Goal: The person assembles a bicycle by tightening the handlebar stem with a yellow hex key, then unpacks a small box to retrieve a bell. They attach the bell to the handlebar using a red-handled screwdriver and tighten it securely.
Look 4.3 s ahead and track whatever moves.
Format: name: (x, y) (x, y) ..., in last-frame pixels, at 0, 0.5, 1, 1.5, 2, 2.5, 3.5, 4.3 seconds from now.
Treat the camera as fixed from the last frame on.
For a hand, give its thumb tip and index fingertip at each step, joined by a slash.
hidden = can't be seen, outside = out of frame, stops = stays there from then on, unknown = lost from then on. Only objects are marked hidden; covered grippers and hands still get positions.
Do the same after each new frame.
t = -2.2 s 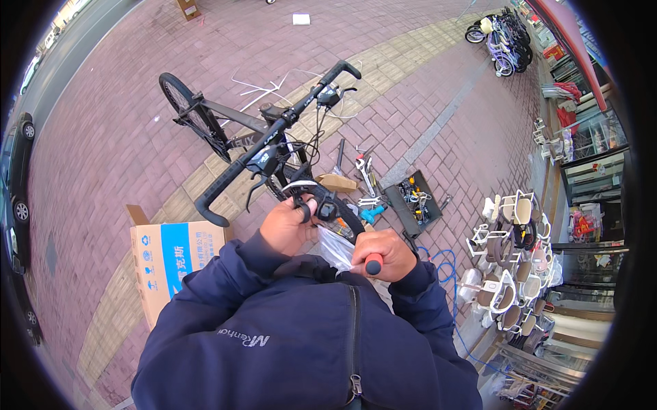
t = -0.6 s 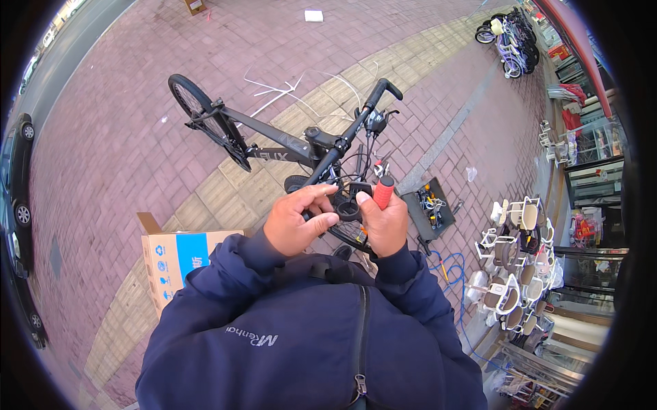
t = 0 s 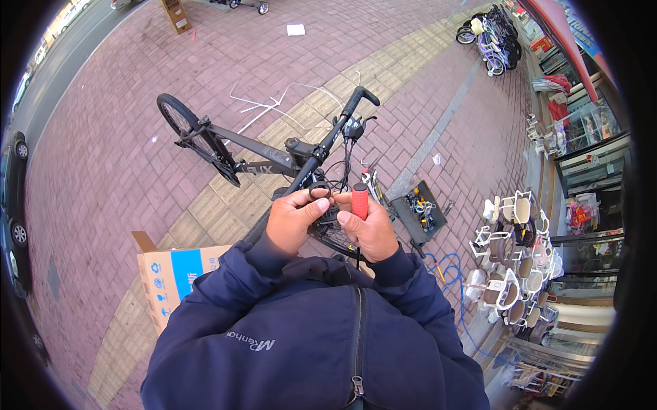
red-handled screwdriver: (359, 212) (363, 213) (391, 207) (416, 220) (411, 220) (404, 224) (401, 226) (398, 224)
white reflector with black clamp: (326, 208) (334, 213) (322, 226) (320, 225) (316, 220) (309, 226) stops
red reflector with black ring clamp: (319, 193) (321, 240) (309, 229) (298, 219) (292, 217) (286, 220) stops
left hand: (327, 202)/(332, 195) (326, 219)/(343, 208) (323, 235)/(324, 218) (324, 231)/(326, 214) (319, 226)/(322, 210) (310, 235)/(314, 218) (308, 234)/(316, 219) (306, 229)/(313, 214)
right hand: (339, 212)/(336, 201) (365, 212)/(341, 216) (388, 200)/(374, 198) (446, 223)/(457, 185) (427, 218)/(445, 197) (431, 233)/(437, 215) (435, 237)/(430, 213) (418, 218)/(421, 206)

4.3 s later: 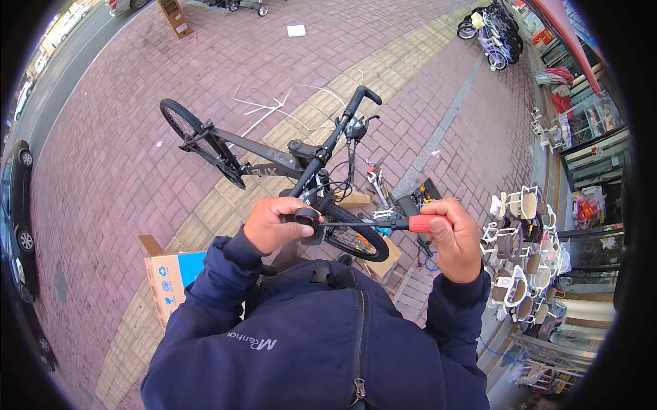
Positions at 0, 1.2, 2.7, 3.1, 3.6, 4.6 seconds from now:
red-handled screwdriver: (400, 223) (405, 213) (349, 164) (343, 169) (347, 172) hidden
white reflector with black clamp: (310, 225) (312, 218) (325, 143) (324, 149) (328, 150) (337, 152)
red reflector with black ring clamp: (286, 218) (289, 212) hidden hidden (295, 184) (316, 148)
left hand: (309, 231)/(316, 215) (312, 224)/(319, 203) (324, 146)/(326, 138) (317, 146)/(319, 140) (308, 156)/(318, 176) (337, 146)/(330, 153)
right hand: (421, 218)/(424, 205) (430, 216)/(438, 180) (347, 172)/(344, 150) (343, 170)/(338, 151) (347, 174)/(341, 154) (352, 170)/(343, 152)

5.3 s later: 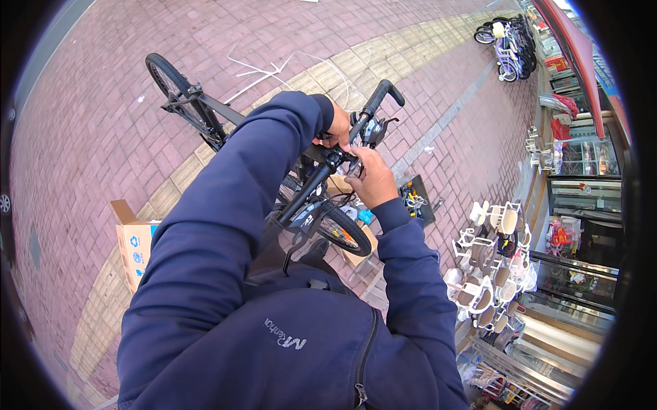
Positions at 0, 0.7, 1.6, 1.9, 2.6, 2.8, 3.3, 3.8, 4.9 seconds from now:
red-handled screwdriver: hidden (375, 200) hidden hidden hidden hidden hidden hidden (397, 154)
right hand: (349, 174)/(355, 150) (354, 153)/(355, 155) (352, 154)/(353, 158) (350, 158)/(354, 159) (351, 158)/(356, 161) (352, 159)/(357, 162) (352, 155)/(358, 162) (353, 156)/(354, 160) (432, 116)/(428, 107)

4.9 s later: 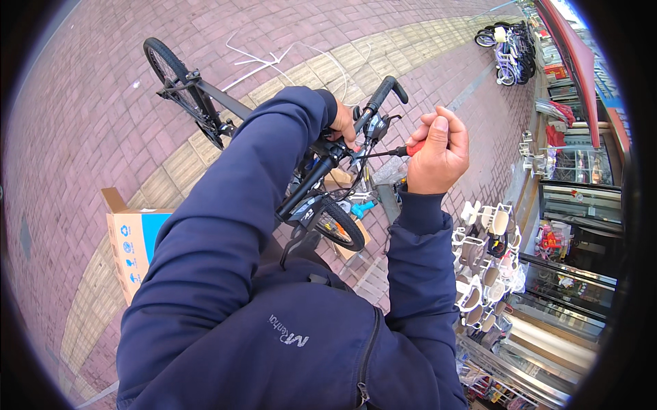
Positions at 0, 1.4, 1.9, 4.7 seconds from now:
red-handled screwdriver: (402, 151) (384, 130) (390, 125) (382, 125)
right hand: (440, 115)/(436, 107) (378, 127)/(390, 107) (386, 124)/(398, 112) (372, 122)/(386, 114)

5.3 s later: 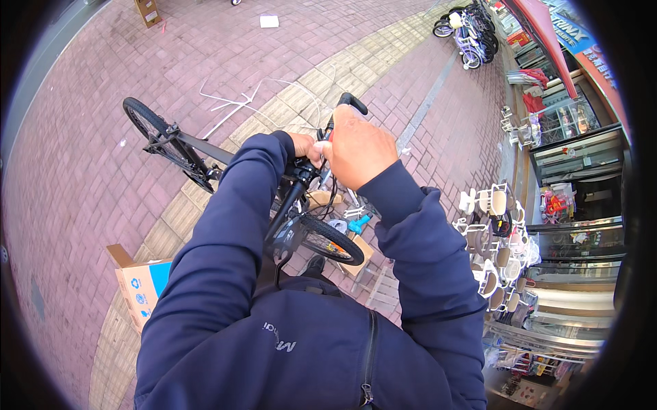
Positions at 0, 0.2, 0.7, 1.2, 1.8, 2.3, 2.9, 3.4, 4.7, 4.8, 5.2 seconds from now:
red-handled screwdriver: (331, 137) (333, 144) (333, 139) (341, 142) (351, 143) (370, 251) (363, 254) (357, 258) (383, 245) (382, 243) (386, 233)
red reflector with black ring clamp: hidden hidden hidden hidden hidden (302, 234) (322, 262) (294, 236) (301, 250) (303, 250) (310, 245)
left hand: (320, 166)/(318, 165) (320, 166)/(317, 165) (318, 162)/(315, 161) (319, 166)/(316, 166) (316, 151)/(312, 151) (293, 190)/(307, 198) (315, 243)/(316, 240) (300, 243)/(296, 216) (305, 254)/(307, 242) (306, 255)/(307, 244) (313, 250)/(315, 239)
right hand: (333, 146)/(344, 130) (330, 150)/(341, 138) (331, 145)/(343, 129) (332, 148)/(342, 134) (342, 144)/(359, 138) (357, 251)/(356, 237) (335, 271)/(336, 251) (342, 252)/(340, 239) (407, 242)/(404, 228) (404, 246)/(404, 224) (407, 233)/(412, 203)

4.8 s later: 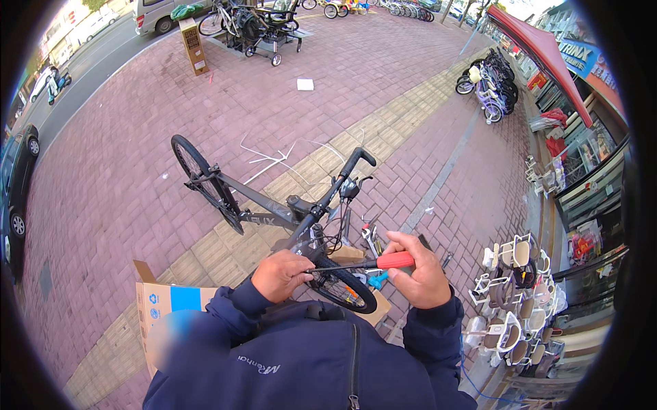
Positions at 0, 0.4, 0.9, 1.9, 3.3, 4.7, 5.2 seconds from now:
red-handled screwdriver: (372, 263) (378, 258) (373, 261) (371, 263) (367, 260) (349, 274) (346, 274)
red reflector with black ring clamp: (307, 273) (313, 269) (309, 269) (306, 270) (305, 268) (328, 268) (326, 270)
left hand: (309, 277)/(311, 267) (316, 274)/(319, 264) (311, 275)/(314, 263) (308, 276)/(311, 266) (307, 274)/(310, 265) (315, 262)/(313, 263) (311, 261)/(309, 265)
right hand: (391, 266)/(392, 248) (397, 257)/(403, 233) (389, 258)/(394, 235) (384, 262)/(390, 237) (384, 263)/(390, 232) (327, 282)/(335, 257) (325, 282)/(332, 259)

